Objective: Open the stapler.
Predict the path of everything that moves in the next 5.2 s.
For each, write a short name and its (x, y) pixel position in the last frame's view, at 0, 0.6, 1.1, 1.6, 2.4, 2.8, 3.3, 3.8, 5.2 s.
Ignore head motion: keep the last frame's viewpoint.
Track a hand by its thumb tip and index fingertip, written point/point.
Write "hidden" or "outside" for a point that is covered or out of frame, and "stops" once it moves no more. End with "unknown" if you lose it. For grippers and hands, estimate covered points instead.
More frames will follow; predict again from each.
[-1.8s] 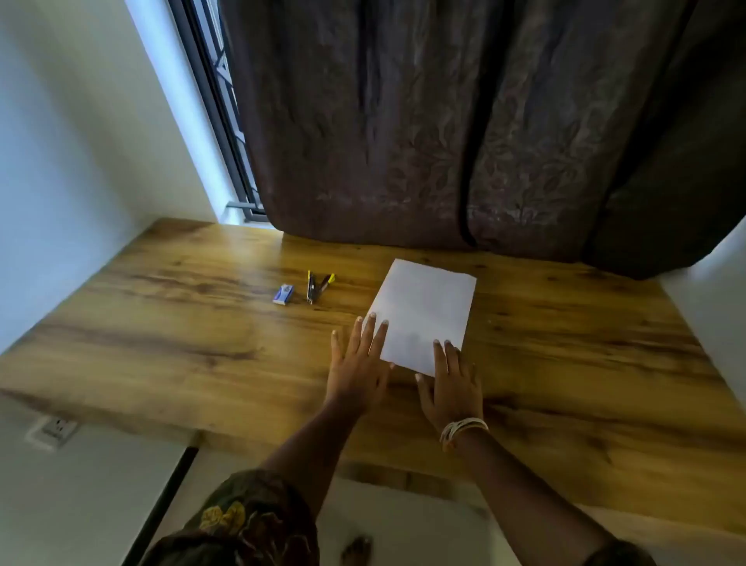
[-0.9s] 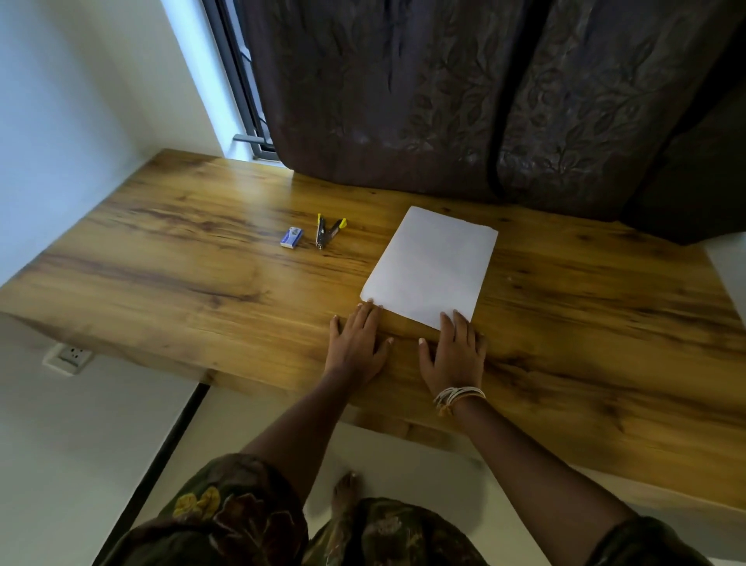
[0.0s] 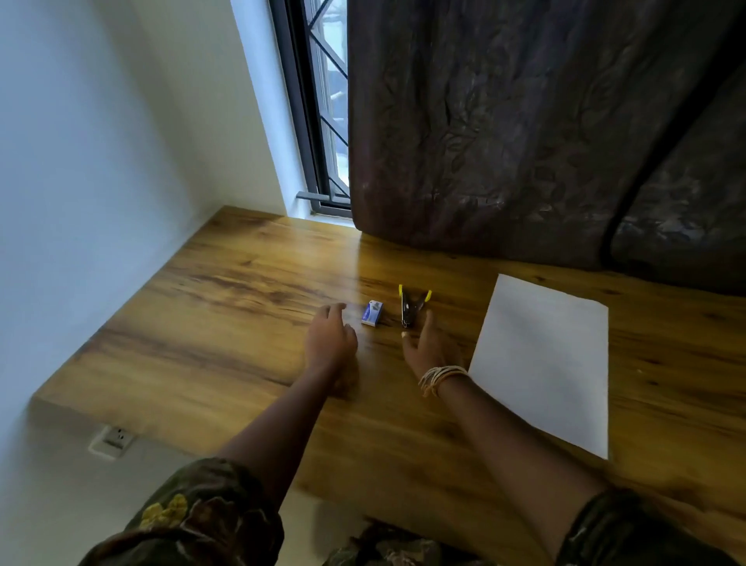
yellow and metal stapler: (410, 308) (415, 315) (421, 352) (425, 387) (423, 395) (426, 399) (426, 405) (426, 406) (432, 409)
left hand: (346, 325)/(342, 305) (352, 329)/(342, 310) (411, 338)/(415, 344) (404, 357)/(419, 357) (417, 354)/(439, 358) (417, 358)/(432, 361) (420, 360)/(433, 364) stops
right hand: (406, 333)/(428, 311) (408, 325)/(415, 322) (419, 365)/(426, 363) (460, 412)/(464, 400) (448, 371)/(438, 346) (435, 371)/(422, 346) (439, 371)/(425, 367) (427, 389)/(423, 369) (451, 378)/(435, 356)

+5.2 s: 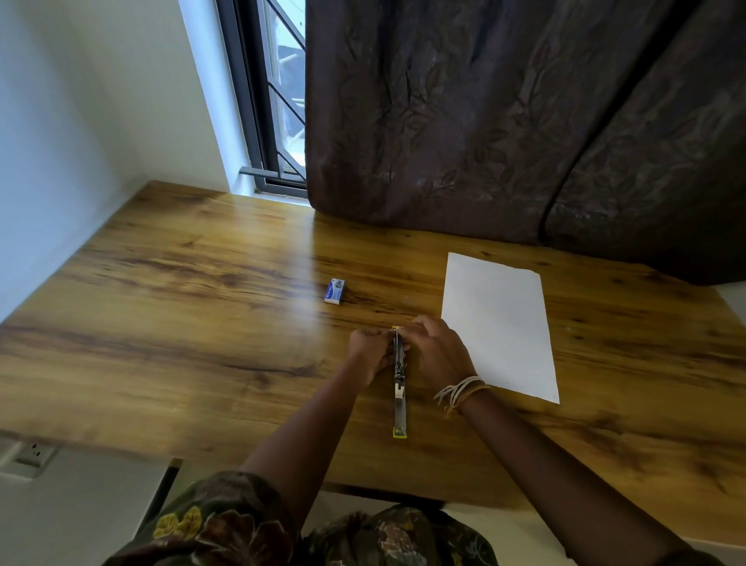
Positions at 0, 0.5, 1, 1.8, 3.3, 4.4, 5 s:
yellow and metal stapler: (400, 379) (399, 378) (398, 379) (398, 379) (399, 379) (398, 378) (404, 323)
left hand: (391, 334)/(397, 338) (389, 335)/(395, 335) (388, 335)/(395, 337) (390, 335)/(395, 336) (390, 335)/(395, 336) (387, 331)/(398, 332) (405, 322)/(412, 318)
right hand: (419, 348)/(402, 328) (410, 367)/(398, 330) (420, 362)/(407, 329) (411, 374)/(403, 344) (401, 348)/(406, 349) (396, 335)/(402, 336) (417, 314)/(411, 312)

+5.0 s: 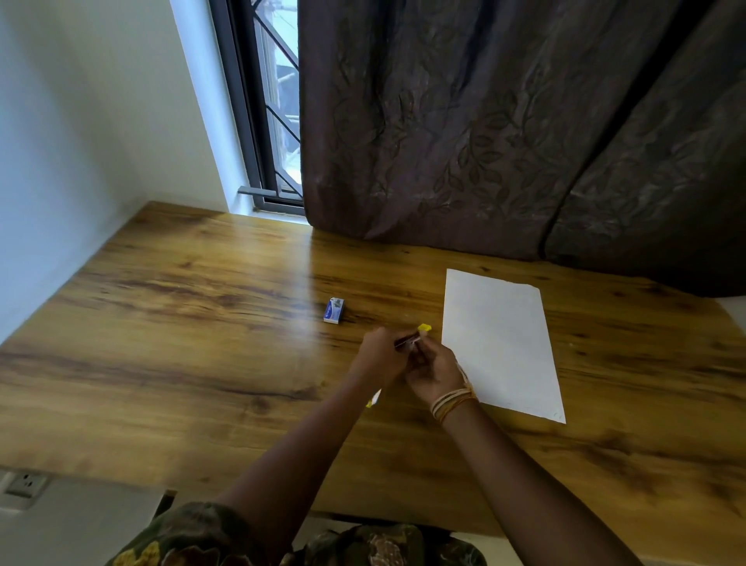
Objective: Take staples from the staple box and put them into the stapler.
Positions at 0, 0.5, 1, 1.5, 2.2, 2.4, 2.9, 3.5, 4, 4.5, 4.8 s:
yellow and metal stapler: (404, 347) (391, 329) (373, 334) (378, 300) (403, 319) (407, 335) (385, 328) stops
small blue staple box: (333, 310) (333, 310) (333, 310) (333, 310) (333, 310) (333, 310) (335, 309) (348, 308) (367, 314) (372, 323) (371, 327)
left hand: (406, 342)/(412, 337) (381, 326)/(389, 329) (373, 330)/(387, 336) (381, 320)/(392, 328) (397, 338)/(390, 333) (394, 351)/(386, 332) (329, 310)/(325, 312) (351, 308)/(336, 318) (361, 301)/(382, 315) stops
right hand: (417, 333)/(412, 332) (442, 331)/(403, 325) (428, 339)/(424, 347) (426, 302)/(419, 304) (422, 333)/(415, 327) (420, 337)/(413, 332) (392, 308)/(386, 304) (343, 322)/(345, 299) (361, 325)/(367, 298) (376, 295)/(371, 307) (377, 293)/(370, 307)

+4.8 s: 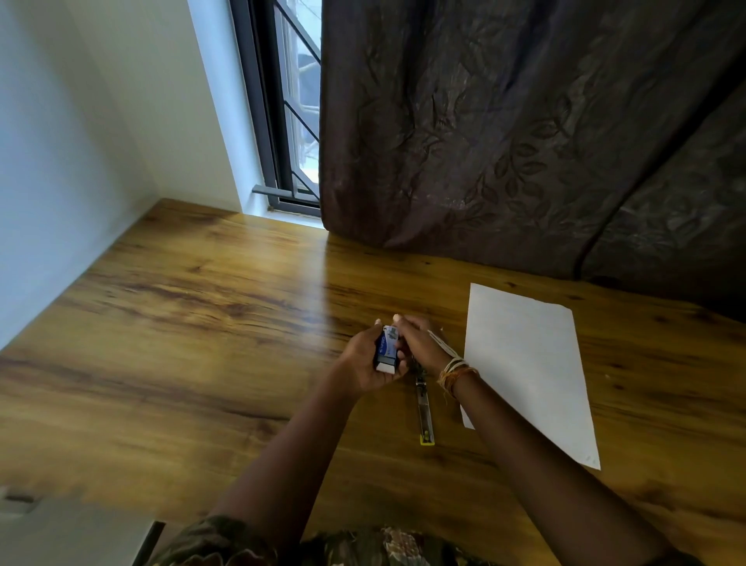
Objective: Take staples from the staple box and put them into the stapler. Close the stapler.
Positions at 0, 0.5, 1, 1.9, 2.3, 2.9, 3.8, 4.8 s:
small blue staple box: (387, 348) (365, 341) (364, 344) (360, 344) (360, 343) (354, 339) (353, 326) (352, 339)
strip of staples: hidden hidden hidden hidden hidden hidden (385, 347) (440, 344)
left hand: (381, 321)/(405, 338) (352, 316)/(377, 327) (348, 319)/(377, 328) (345, 320)/(374, 329) (345, 320)/(373, 328) (334, 319)/(364, 322) (347, 312)/(362, 313) (410, 343)/(404, 346)
right hand: (396, 312)/(387, 328) (380, 362)/(376, 349) (375, 357)/(373, 350) (365, 365)/(366, 358) (368, 363)/(370, 356) (384, 353)/(373, 352) (362, 344)/(368, 334) (442, 342)/(445, 337)

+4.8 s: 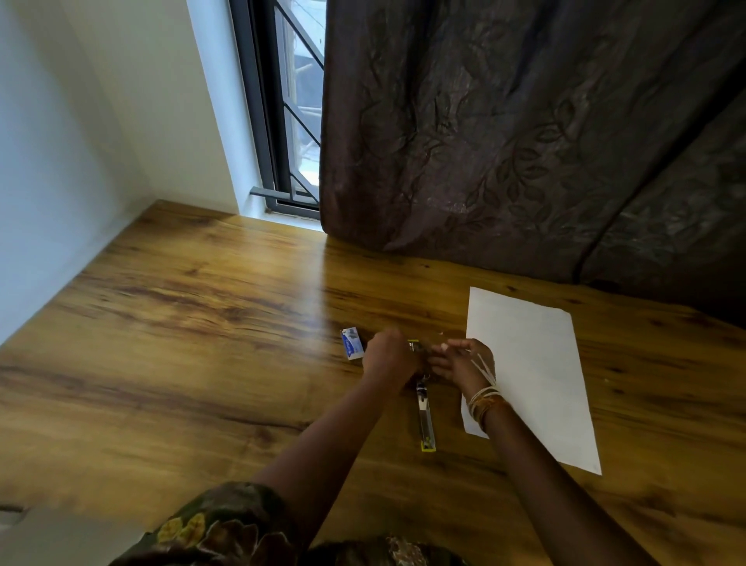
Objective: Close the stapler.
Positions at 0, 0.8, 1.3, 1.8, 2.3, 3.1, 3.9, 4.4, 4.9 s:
yellow and metal stapler: (422, 397) (421, 380) (414, 383) (415, 381) (413, 384) (410, 387) stops
strip of staples: (441, 349) (440, 346) (423, 347) (418, 348) (411, 351) (409, 351) (409, 351) hidden hidden
left hand: (411, 347)/(404, 350) (426, 348)/(417, 342) (420, 350)/(420, 351) (418, 347)/(412, 351) (397, 330)/(411, 344) (402, 330)/(408, 345) stops
right hand: (443, 347)/(445, 341) (444, 348)/(439, 337) (428, 346)/(425, 338) (418, 348)/(421, 337) (411, 352)/(410, 340) (409, 357)/(405, 352) (409, 355)/(406, 353) (425, 353)/(412, 350) (424, 369)/(417, 354)

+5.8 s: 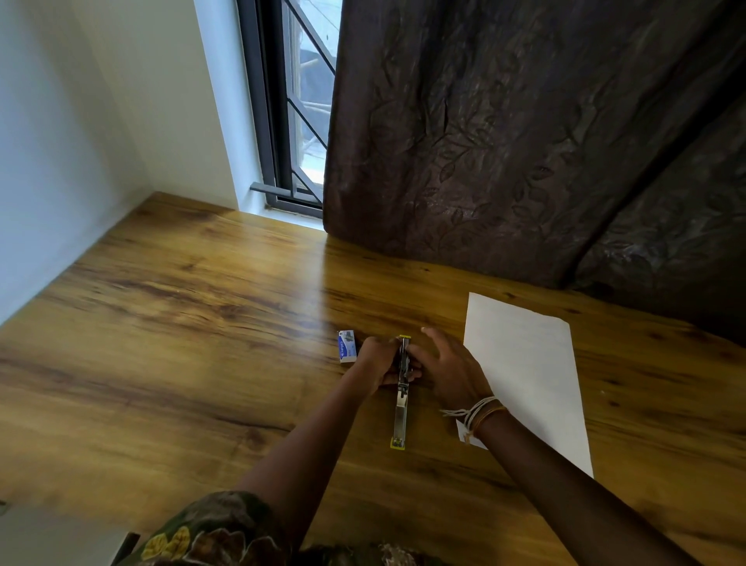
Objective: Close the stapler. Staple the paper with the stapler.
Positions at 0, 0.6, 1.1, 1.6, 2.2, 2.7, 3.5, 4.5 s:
yellow and metal stapler: (402, 391) (402, 392) (402, 391) (396, 385) (401, 394) (398, 392) (413, 370) (553, 443)
left hand: (400, 339)/(410, 352) (399, 340)/(407, 350) (396, 339)/(409, 353) (398, 347)/(403, 350) (395, 348)/(407, 353) (398, 349)/(404, 352) (411, 357)/(422, 365) (480, 420)/(463, 417)
right hand: (430, 373)/(412, 344) (400, 366)/(420, 331) (416, 369)/(416, 340) (398, 408)/(401, 371) (423, 363)/(418, 340) (396, 404)/(396, 375) (410, 352)/(413, 354) (532, 421)/(523, 416)

